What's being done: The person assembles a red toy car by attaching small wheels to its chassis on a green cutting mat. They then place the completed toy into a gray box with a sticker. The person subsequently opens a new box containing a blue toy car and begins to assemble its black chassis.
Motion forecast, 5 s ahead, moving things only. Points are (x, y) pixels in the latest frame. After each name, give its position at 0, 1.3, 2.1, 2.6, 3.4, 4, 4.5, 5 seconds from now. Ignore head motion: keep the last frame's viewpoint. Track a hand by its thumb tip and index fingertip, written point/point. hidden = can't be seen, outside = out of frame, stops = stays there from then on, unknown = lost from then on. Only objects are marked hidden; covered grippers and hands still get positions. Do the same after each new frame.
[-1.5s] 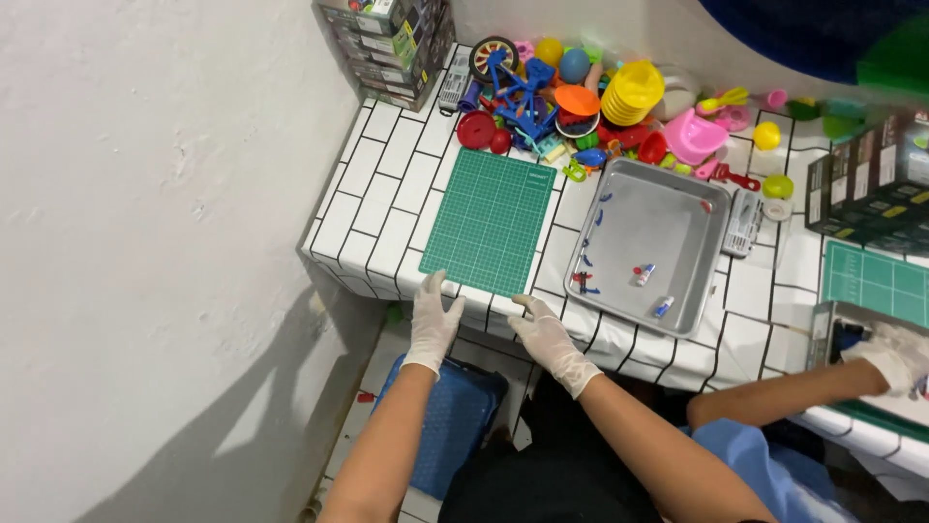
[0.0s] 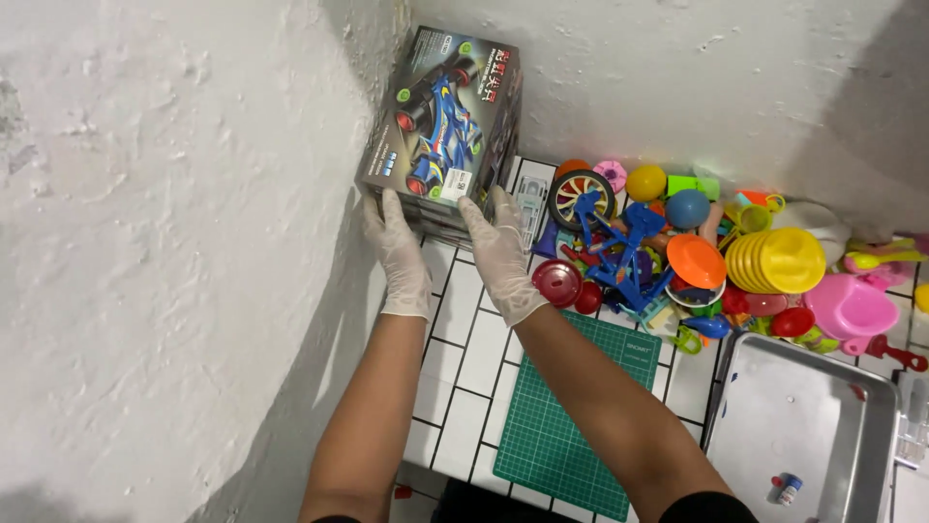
printed toy car box lid: (443, 116) (463, 343) (452, 353) stops
left hand: (390, 182)/(369, 184) (449, 418)/(396, 388) (422, 414)/(401, 388) (424, 422)/(395, 399) (430, 313)/(419, 287) (439, 319)/(428, 288) (438, 317)/(428, 292) (437, 323)/(426, 297)
right hand: (459, 203)/(494, 188) (483, 430)/(506, 370) (603, 423)/(616, 395) (606, 427)/(621, 403) (620, 368)/(622, 355) stops

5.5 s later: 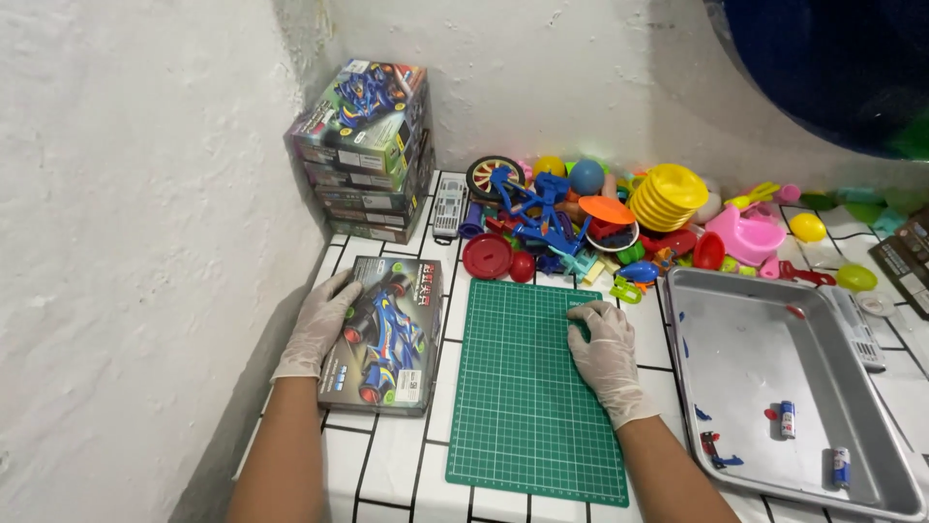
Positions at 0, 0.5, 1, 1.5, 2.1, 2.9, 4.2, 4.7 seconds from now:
printed toy car box lid: (383, 334) (383, 334) (383, 334) (394, 330) (413, 330) (365, 275) (354, 310) (354, 318)
gray cardboard box base: hidden hidden hidden (386, 335) (405, 334) (404, 348) (580, 324) (824, 344)
left hand: (363, 282)/(351, 271) (363, 282)/(353, 269) (355, 281)/(348, 269) (374, 301)/(363, 305) (385, 304)/(369, 285) (367, 368)/(303, 280) (304, 346)/(285, 348) (316, 371)/(280, 358)
right hand: (572, 331)/(569, 319) (574, 330)/(569, 317) (531, 324)/(521, 309) (410, 354)/(439, 331) (445, 338)/(471, 315) (358, 274)/(384, 240) (650, 327)/(647, 315) (917, 352)/(915, 375)

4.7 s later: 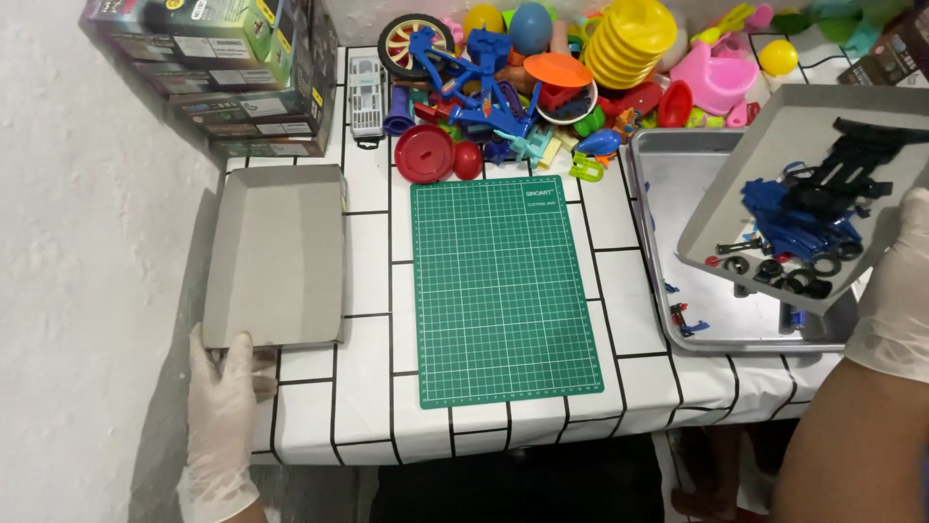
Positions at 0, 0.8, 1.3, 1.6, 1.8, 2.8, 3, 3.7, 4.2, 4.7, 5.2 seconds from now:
printed toy car box lid: (277, 257) (280, 257) (280, 257) (280, 257) (280, 257) (280, 257) (280, 257) (280, 257) (304, 276) (300, 269) (298, 280)
gray cardboard box base: (806, 196) (803, 161) (757, 120) (758, 123) (780, 119) (430, 233) (299, 233) (278, 258) (292, 271) (293, 266) (293, 279)
left hand: (241, 337)/(196, 327) (313, 310)/(269, 272) (378, 311)/(356, 276) (366, 317)/(345, 283) (356, 318)/(334, 286) (278, 330)/(297, 281) (245, 304)/(228, 263) (234, 318)/(222, 279) (240, 314)/(236, 301) (237, 285)/(234, 275) (239, 275)/(240, 286)
right hand: (909, 192)/(898, 216) (814, 159)/(865, 137) (739, 162)/(803, 128) (754, 159)/(805, 127) (782, 158)/(835, 130) (502, 226)/(503, 205) (378, 221)/(389, 205) (344, 268)/(343, 232) (352, 263)/(357, 244) (349, 265)/(359, 259) (360, 269)/(366, 272)

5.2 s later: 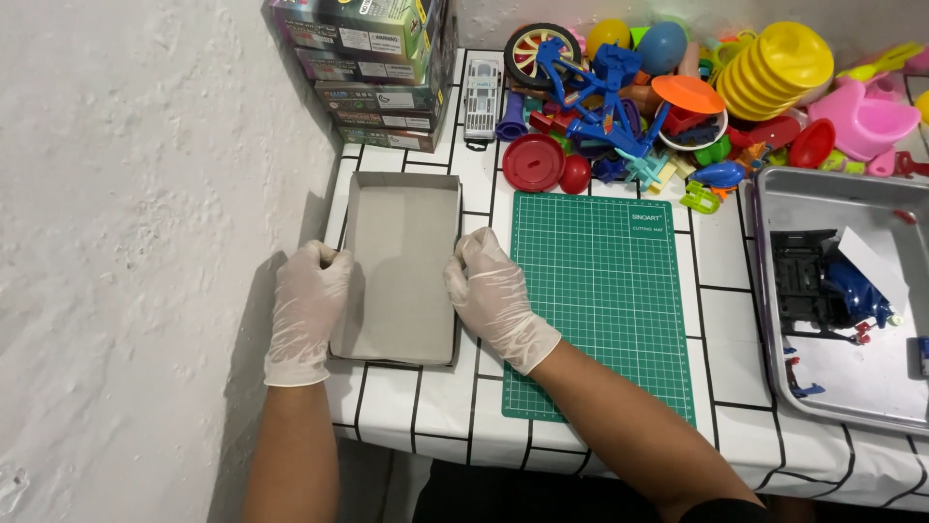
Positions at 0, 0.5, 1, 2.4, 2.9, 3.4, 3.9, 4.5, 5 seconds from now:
printed toy car box lid: (398, 270) (396, 261) (390, 252) stops
gray cardboard box base: (396, 269) (395, 260) (389, 251) stops
black toy car chassis: (806, 283) (806, 283) (806, 283) (634, 266) (592, 250) (592, 249) (587, 247) (587, 244) (591, 235)
left hand: (348, 257)/(345, 267) (345, 243)/(343, 231) (529, 267)/(530, 220) (570, 237)/(555, 207) (590, 255)/(578, 251) (589, 247)/(576, 248) (584, 244)/(574, 245) (581, 244)/(571, 245) (584, 229)/(581, 236)
right hand: (459, 268)/(465, 273) (441, 260)/(454, 248) (696, 247)/(700, 234) (653, 253)/(658, 259) (612, 242)/(612, 245) (612, 246)/(612, 245) (602, 244)/(605, 238) (605, 243)/(604, 238) (608, 243)/(610, 226)

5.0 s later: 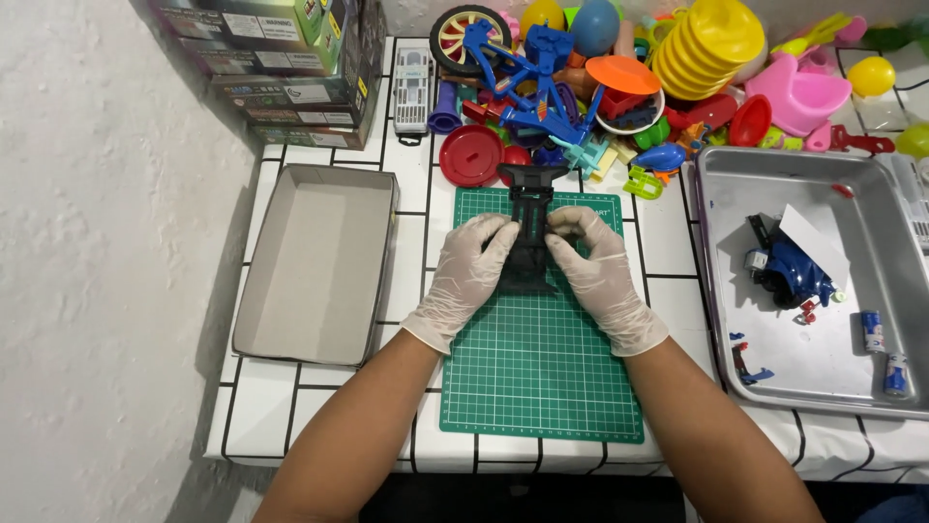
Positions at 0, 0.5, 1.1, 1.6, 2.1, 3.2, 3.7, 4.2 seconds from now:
black toy car chassis: (530, 230) (533, 206) (524, 207) (523, 205) (529, 203) (538, 225) (532, 244) (540, 243)
left hand: (521, 223)/(520, 231) (522, 200)/(534, 201) (510, 209)/(524, 206) (510, 207)/(523, 200) (511, 210)/(522, 200) (531, 224)/(534, 220) (538, 248)/(571, 261) (489, 214)/(573, 261)
right hand: (549, 236)/(549, 218) (555, 234)/(554, 219) (542, 234)/(547, 208) (543, 231)/(547, 207) (546, 231)/(553, 204) (559, 233)/(551, 224) (569, 238)/(569, 216) (573, 230)/(577, 215)

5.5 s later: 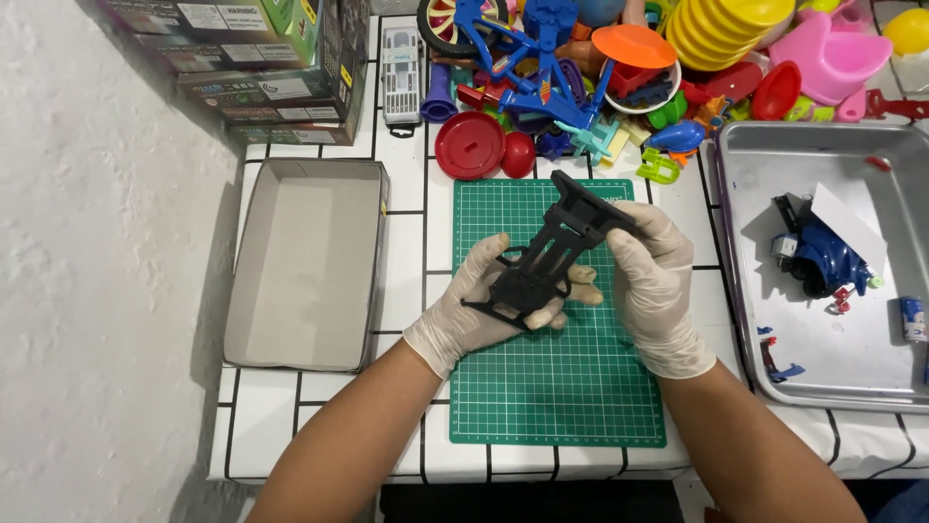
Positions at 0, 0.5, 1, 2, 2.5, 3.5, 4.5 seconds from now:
black toy car chassis: (552, 254) (548, 252) (550, 252) (539, 224) (556, 233) (564, 252) (551, 251)
left hand: (502, 234)/(583, 272) (503, 234)/(575, 265) (506, 235)/(570, 268) (554, 253)/(540, 218) (537, 248)/(513, 191) (561, 258)/(559, 241) (536, 260)/(539, 237)
right hand: (611, 232)/(612, 212) (607, 221)/(605, 223) (605, 222)/(606, 229) (612, 214)/(592, 182) (572, 225)/(578, 211) (588, 218)/(591, 202) (856, 269)/(821, 248)

